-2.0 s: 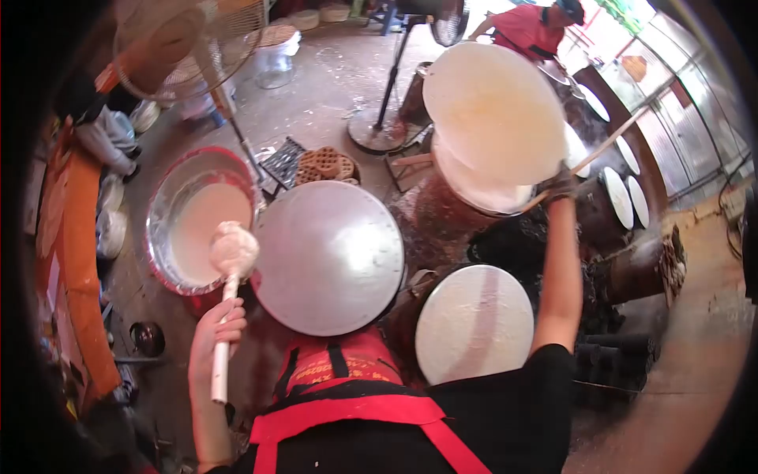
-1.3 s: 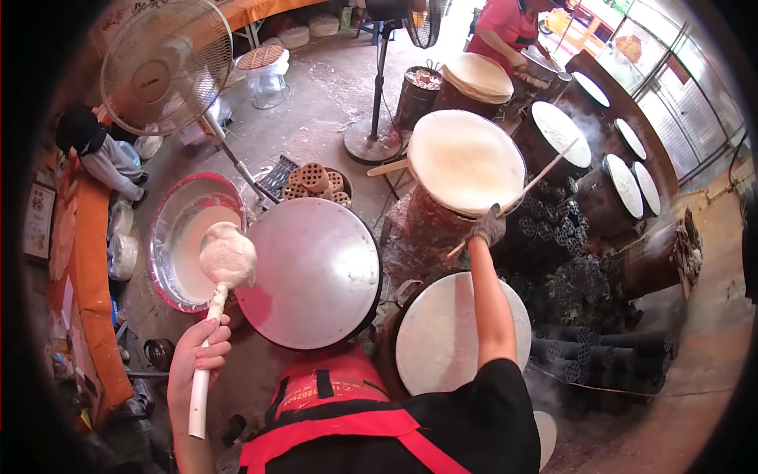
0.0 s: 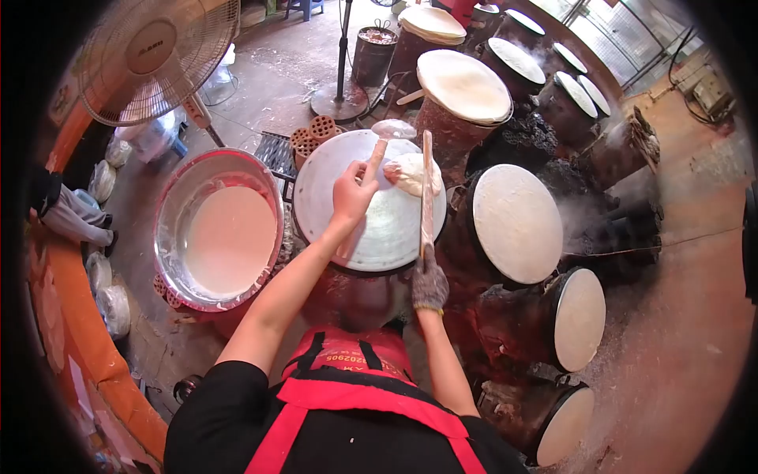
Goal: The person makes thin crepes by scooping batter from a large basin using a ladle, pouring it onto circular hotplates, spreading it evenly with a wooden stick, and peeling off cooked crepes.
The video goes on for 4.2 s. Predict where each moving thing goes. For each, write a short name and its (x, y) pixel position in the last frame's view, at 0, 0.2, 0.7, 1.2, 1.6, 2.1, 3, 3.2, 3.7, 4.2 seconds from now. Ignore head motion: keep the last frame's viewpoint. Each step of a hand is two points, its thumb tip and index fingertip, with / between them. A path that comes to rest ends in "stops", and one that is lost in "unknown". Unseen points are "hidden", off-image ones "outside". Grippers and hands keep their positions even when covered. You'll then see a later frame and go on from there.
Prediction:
metal ladle with white handle: (371, 175) (344, 162) (265, 287) (276, 306) (299, 328) (348, 351) (357, 367) (359, 370) (311, 342) (252, 404)
long flat wooden stick: (426, 213) (411, 214) (386, 200) (389, 213) (431, 209) (431, 192) (393, 203) (394, 207) (394, 237) (298, 231)
left hand: (374, 180)/(366, 169) (350, 171)/(354, 176) (281, 296)/(277, 305) (291, 308)/(292, 310) (313, 319)/(318, 326) (359, 337)/(358, 332) (368, 353)/(363, 347) (371, 355)/(364, 350) (328, 340)/(329, 332) (265, 402)/(266, 392)
right hand: (421, 261)/(429, 246) (415, 238)/(419, 225) (377, 218)/(386, 209) (389, 241)/(395, 228) (434, 238)/(437, 227) (446, 214)/(443, 205) (438, 202)/(427, 201) (429, 210)/(420, 209) (439, 277)/(433, 268) (288, 270)/(287, 264)

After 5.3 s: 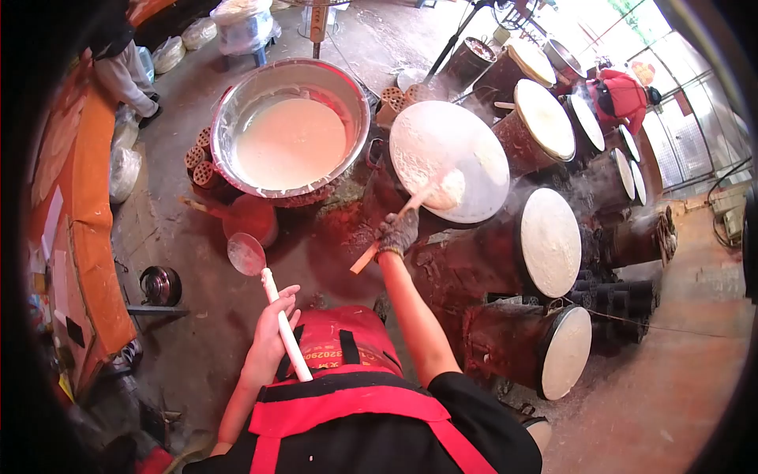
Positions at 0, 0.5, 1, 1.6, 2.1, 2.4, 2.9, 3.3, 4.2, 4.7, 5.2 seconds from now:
metal ladle with white handle: (272, 296) (294, 298) (339, 290) (412, 285) (416, 278) (408, 269) (405, 259) (408, 244) (414, 231) (381, 275) (262, 333)
long flat wooden stick: (405, 213) (432, 216) (458, 227) (484, 221) (495, 203) (495, 214) (462, 199) (467, 203) (444, 221) (516, 241) (382, 193)
left hand: (292, 300)/(295, 289) (313, 304)/(316, 293) (360, 299)/(362, 288) (429, 290)/(428, 279) (434, 284)/(432, 273) (428, 276)/(424, 270) (415, 271)/(411, 268) (418, 247)/(415, 249) (423, 231)/(421, 233) (389, 273)/(385, 276) (269, 334)/(271, 335)
right hand: (409, 204)/(399, 207) (430, 236)/(417, 242) (463, 255)/(453, 259) (491, 250)/(483, 253) (497, 212)/(493, 209) (491, 221)/(496, 212) (464, 224)/(468, 214) (478, 241)/(478, 231) (474, 274)/(476, 260) (524, 292)/(528, 276) (390, 251)/(396, 230)

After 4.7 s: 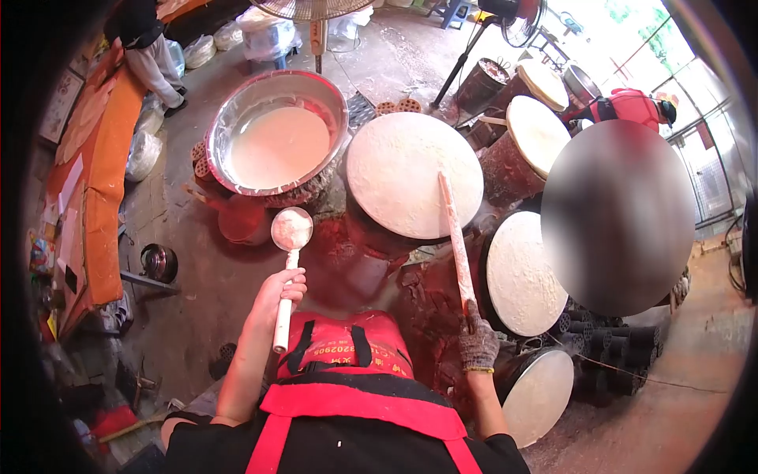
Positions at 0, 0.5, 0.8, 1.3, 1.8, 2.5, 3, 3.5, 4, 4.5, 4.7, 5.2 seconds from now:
metal ladle with white handle: (290, 270) (182, 296) (136, 370) (168, 445) (235, 451) outside outside outside outside (249, 408) (244, 273) (223, 146)
long flat wooden stick: (461, 261) (318, 196) (138, 257) (133, 405) outside outside hidden outside outside (308, 457) (310, 329) (289, 150)
thin round cooked crepe: hidden (201, 457) (201, 457) (201, 457) (201, 457) outside outside outside stops
left hand: (298, 270)/(296, 272) (186, 298)/(189, 300) (137, 365)/(139, 366) (171, 445)/(167, 442) (234, 451)/(233, 449) outside outside outside outside (256, 413)/(250, 420) (244, 279)/(240, 284) (226, 147)/(226, 150)
right hand: (464, 321)/(472, 303) (319, 253)/(330, 234) (171, 280)/(168, 275) (139, 385)/(140, 384) (176, 457)/(175, 450) outside unknown

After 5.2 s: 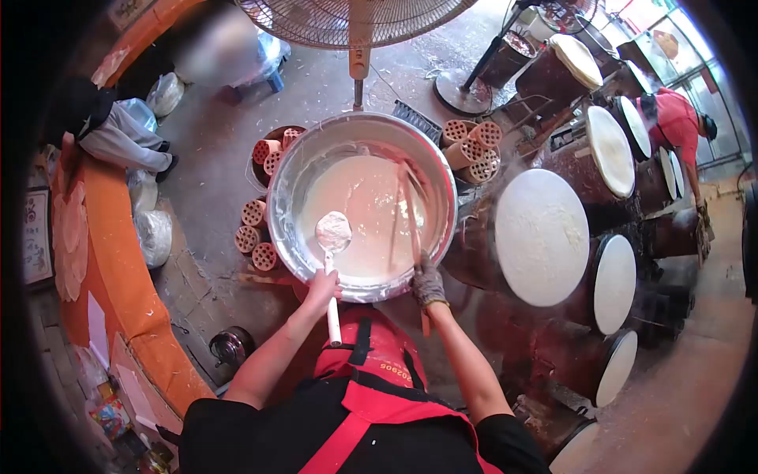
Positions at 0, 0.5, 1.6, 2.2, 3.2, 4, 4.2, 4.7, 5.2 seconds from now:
metal ladle with white handle: (330, 270) (382, 180) (214, 302) (274, 275) outside outside outside outside outside
long flat wooden stick: (416, 246) (426, 254) (455, 281) (381, 363) outside outside outside outside outside
left hand: (337, 271)/(338, 274) (377, 187)/(377, 180) (279, 301)/(265, 302) (284, 297)/(283, 288) outside outside outside outside outside
right hand: (419, 272)/(422, 258) (430, 301)/(438, 286) (440, 391)/(464, 373) (369, 422)/(379, 416) outside outside outside outside outside

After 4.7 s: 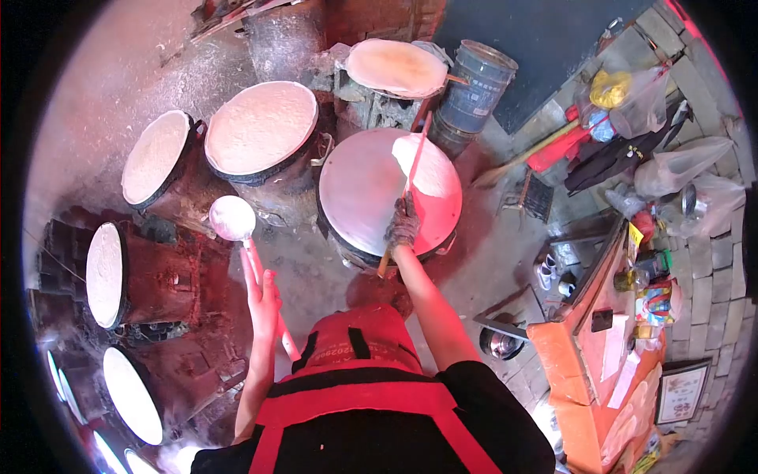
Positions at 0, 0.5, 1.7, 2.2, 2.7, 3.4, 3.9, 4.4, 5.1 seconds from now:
metal ladle with white handle: (255, 267) (263, 275) (349, 312) (353, 330) (355, 334) (270, 357) (239, 385) (260, 370) (333, 340)
long flat wooden stick: (406, 192) (408, 196) (414, 197) (409, 202) (432, 231) (386, 249) (341, 244) (350, 260) (441, 245)
left hand: (265, 272)/(261, 261) (275, 286)/(283, 299) (365, 311)/(376, 327) (355, 336)/(375, 337) (356, 332)/(372, 336) (280, 362)/(291, 373) (254, 391)/(258, 402) (258, 373)/(275, 383) (325, 350)/(334, 341)
right hand: (408, 206)/(405, 197) (402, 217)/(408, 205) (441, 217)/(430, 208) (436, 214)/(426, 208) (474, 247)/(463, 243) (385, 291)/(374, 285) (338, 264)/(340, 251) (365, 288)/(359, 283) (461, 269)/(453, 279)

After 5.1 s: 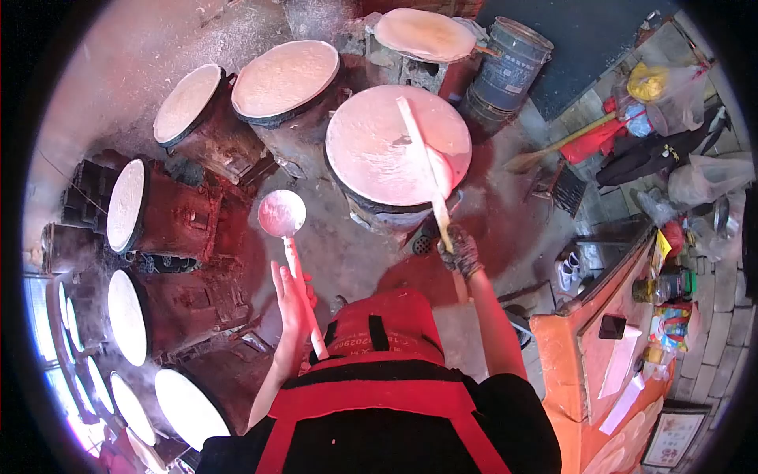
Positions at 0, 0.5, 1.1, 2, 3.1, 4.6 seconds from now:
metal ladle with white handle: (295, 263) (307, 265) (303, 253) (346, 185) (178, 213) (142, 108)
long flat wooden stick: (435, 196) (454, 188) (418, 188) (390, 199) (234, 114) outside
thin round cooked crepe: (187, 103) (187, 103) (187, 103) (187, 103) (187, 103) outside
left hand: (283, 269)/(297, 265) (310, 265)/(319, 268) (303, 253)/(312, 258) (356, 183)/(357, 189) (179, 211)/(183, 209) (139, 108)/(140, 106)
right hand: (453, 223)/(444, 235) (445, 205)/(448, 190) (424, 209)/(425, 200) (401, 237)/(400, 226) (248, 145)/(256, 142) outside

